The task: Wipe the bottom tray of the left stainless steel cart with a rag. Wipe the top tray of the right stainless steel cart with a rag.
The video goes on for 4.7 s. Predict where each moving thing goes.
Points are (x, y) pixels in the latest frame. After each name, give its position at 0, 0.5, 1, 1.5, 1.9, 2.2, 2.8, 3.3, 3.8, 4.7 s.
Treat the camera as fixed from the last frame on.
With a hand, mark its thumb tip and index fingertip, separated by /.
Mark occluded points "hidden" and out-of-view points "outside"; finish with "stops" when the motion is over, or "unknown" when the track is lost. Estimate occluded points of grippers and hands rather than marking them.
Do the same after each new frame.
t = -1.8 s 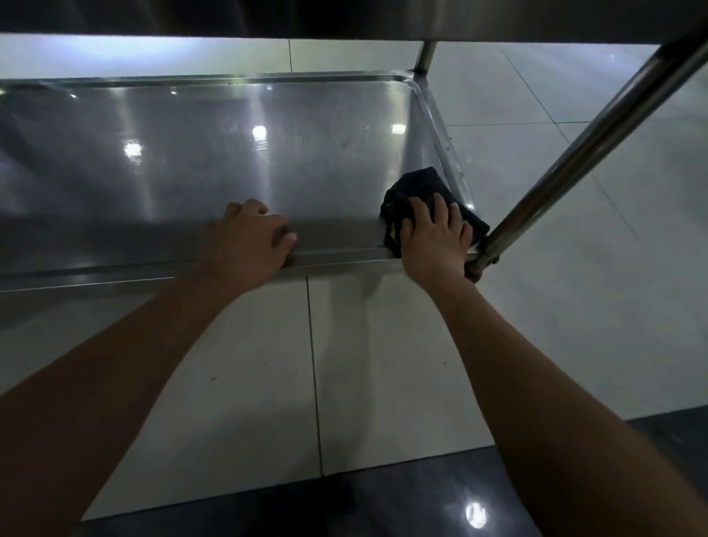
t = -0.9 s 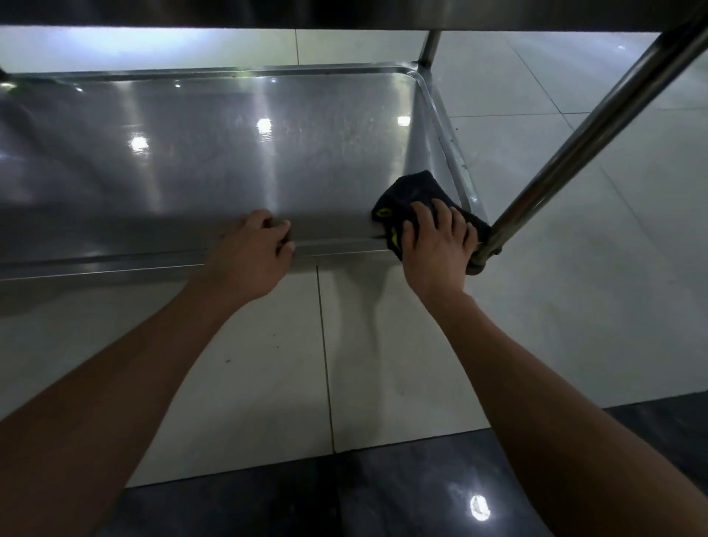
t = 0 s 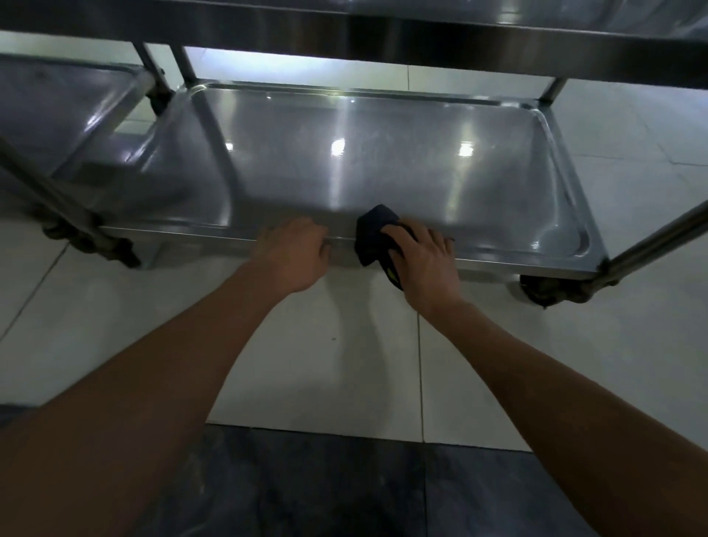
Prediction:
dark folded rag: (389, 244) (268, 228) hidden hidden hidden hidden hidden hidden hidden hidden
left hand: (324, 247)/(316, 253) (180, 263)/(187, 252) unknown
right hand: (397, 252)/(388, 229) (283, 231)/(272, 210) unknown

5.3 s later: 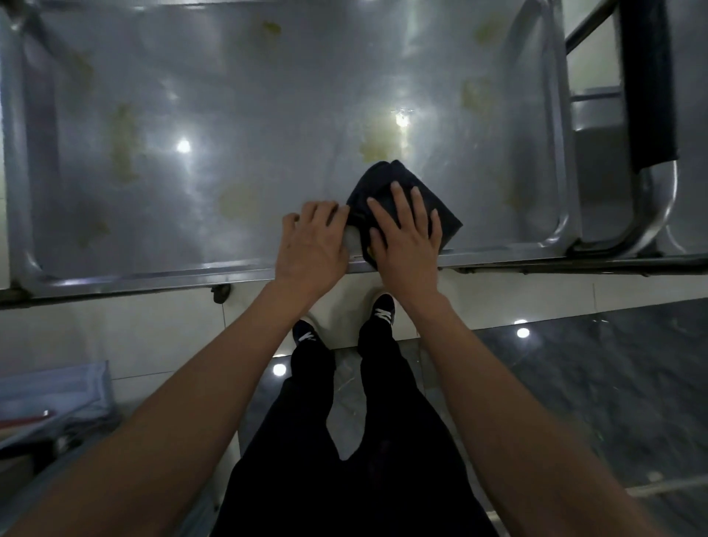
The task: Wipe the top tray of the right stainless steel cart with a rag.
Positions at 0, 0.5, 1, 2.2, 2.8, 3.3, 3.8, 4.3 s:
dark folded rag: (399, 211) (519, 195) (488, 190) (407, 145) (531, 130) (456, 123) (361, 114) (461, 103)
left hand: (340, 245)/(341, 215) (370, 243)/(369, 221) (369, 245)/(367, 224) (353, 189)/(344, 172) (402, 182)/(394, 164) (342, 164)/(335, 140) (322, 157)/(319, 137) (379, 144)/(372, 121)
right hand: (378, 230)/(377, 200) (495, 202)/(502, 176) (462, 203)/(468, 174) (385, 164)/(385, 136) (505, 143)/(510, 116) (428, 141)/(434, 111) (338, 139)/(336, 108) (438, 118)/(438, 92)

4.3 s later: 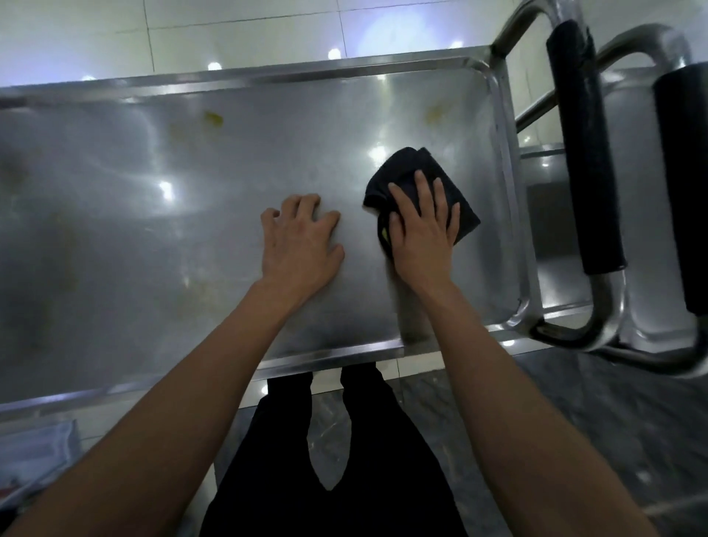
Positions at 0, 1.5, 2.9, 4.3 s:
dark folded rag: (419, 200) (352, 155) (277, 94) (432, 185)
left hand: (337, 245)/(330, 218) (269, 203)/(263, 195) (262, 176)/(265, 156) (313, 190)/(282, 170)
right hand: (397, 215)/(396, 187) (330, 171)/(331, 144) (264, 115)/(249, 92) (410, 201)/(410, 173)

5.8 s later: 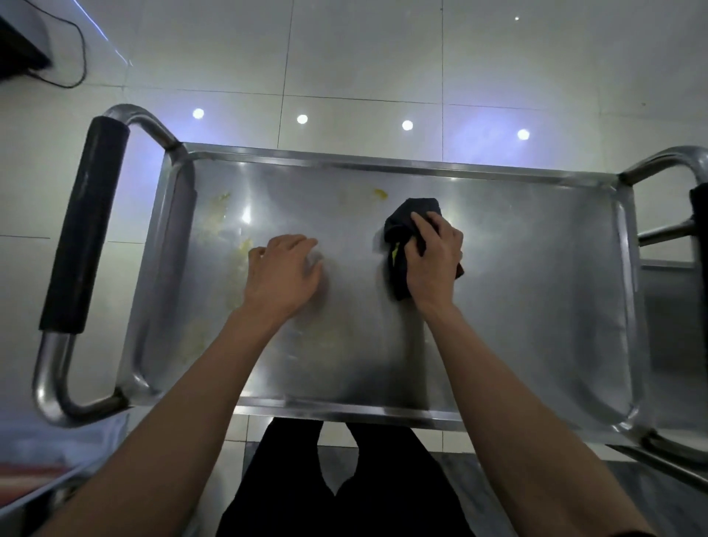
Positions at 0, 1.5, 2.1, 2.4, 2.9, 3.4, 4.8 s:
dark folded rag: (419, 242) (199, 181) (319, 198) (353, 210) (375, 224) (243, 236) (362, 275)
left hand: (318, 258)/(313, 238) (174, 240)/(158, 209) (192, 244)/(175, 217) (237, 260)/(228, 236) (198, 276)/(191, 265) (190, 288)/(187, 266) (175, 342)/(156, 309)
right hand: (414, 240)/(416, 218) (182, 197)/(180, 174) (305, 205)/(308, 184) (339, 216)/(343, 194) (360, 228)/(362, 203) (227, 258)/(223, 228) (345, 284)/(347, 258)

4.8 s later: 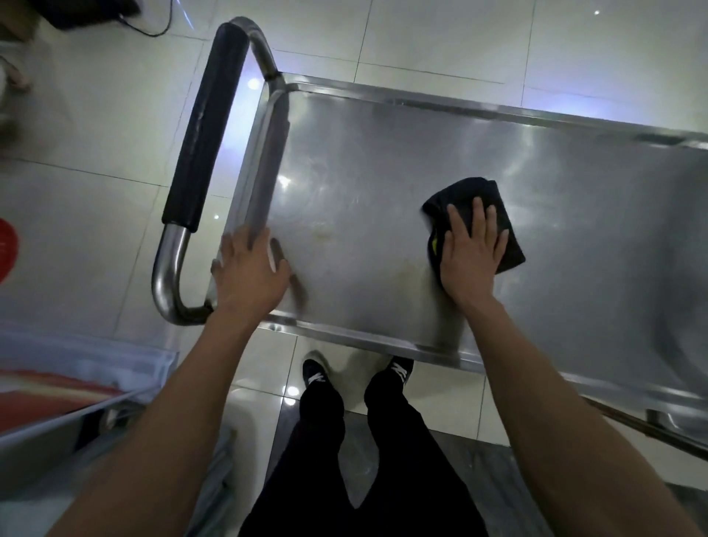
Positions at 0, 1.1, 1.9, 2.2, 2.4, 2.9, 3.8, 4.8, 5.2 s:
dark folded rag: (471, 227) (283, 225) (488, 245) (502, 247) (488, 260) (363, 277) (348, 267) (403, 177) (369, 138)
left hand: (282, 265)/(265, 232) (244, 254)/(242, 232) (371, 266)/(368, 246) (368, 269)/(369, 244) (366, 272)/(364, 246) (276, 297)/(275, 272) (281, 299)/(280, 294) (330, 196)/(326, 179) (304, 183)/(300, 163)
right hand: (452, 234)/(455, 208) (270, 247)/(260, 217) (471, 251)/(475, 226) (485, 253)/(488, 228) (470, 268)/(475, 241) (345, 291)/(349, 261) (334, 280)/(332, 254) (389, 186)/(387, 163) (356, 152)/(352, 130)

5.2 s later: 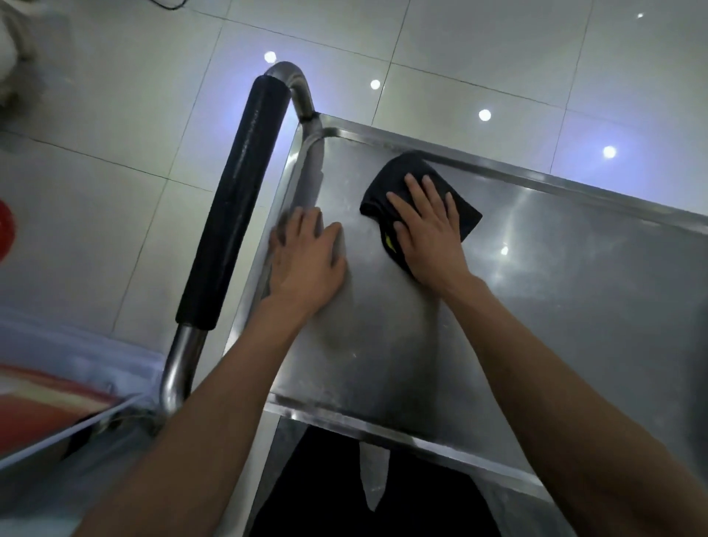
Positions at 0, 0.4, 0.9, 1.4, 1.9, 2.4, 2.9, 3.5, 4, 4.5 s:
dark folded rag: (416, 207) (363, 163) (341, 169) (326, 217) (332, 242) (306, 302) (293, 354) (317, 278) (355, 157) (358, 265)
left hand: (338, 253)/(335, 227) (322, 270)/(310, 245) (320, 278)/(305, 245) (324, 376)/(301, 340) (319, 367)/(300, 331) (329, 434)/(310, 403) (309, 440)/(297, 424) (305, 364)/(294, 358) (322, 333)/(305, 304) (311, 339)/(298, 299)
right hand: (400, 222)/(397, 193) (350, 178)/(340, 152) (327, 185)/(314, 164) (315, 235)/(299, 215) (321, 258)/(304, 235) (297, 319)/(277, 299) (292, 378)/(267, 359) (308, 298)/(293, 278) (344, 174)/(331, 155) (346, 286)/(333, 262)

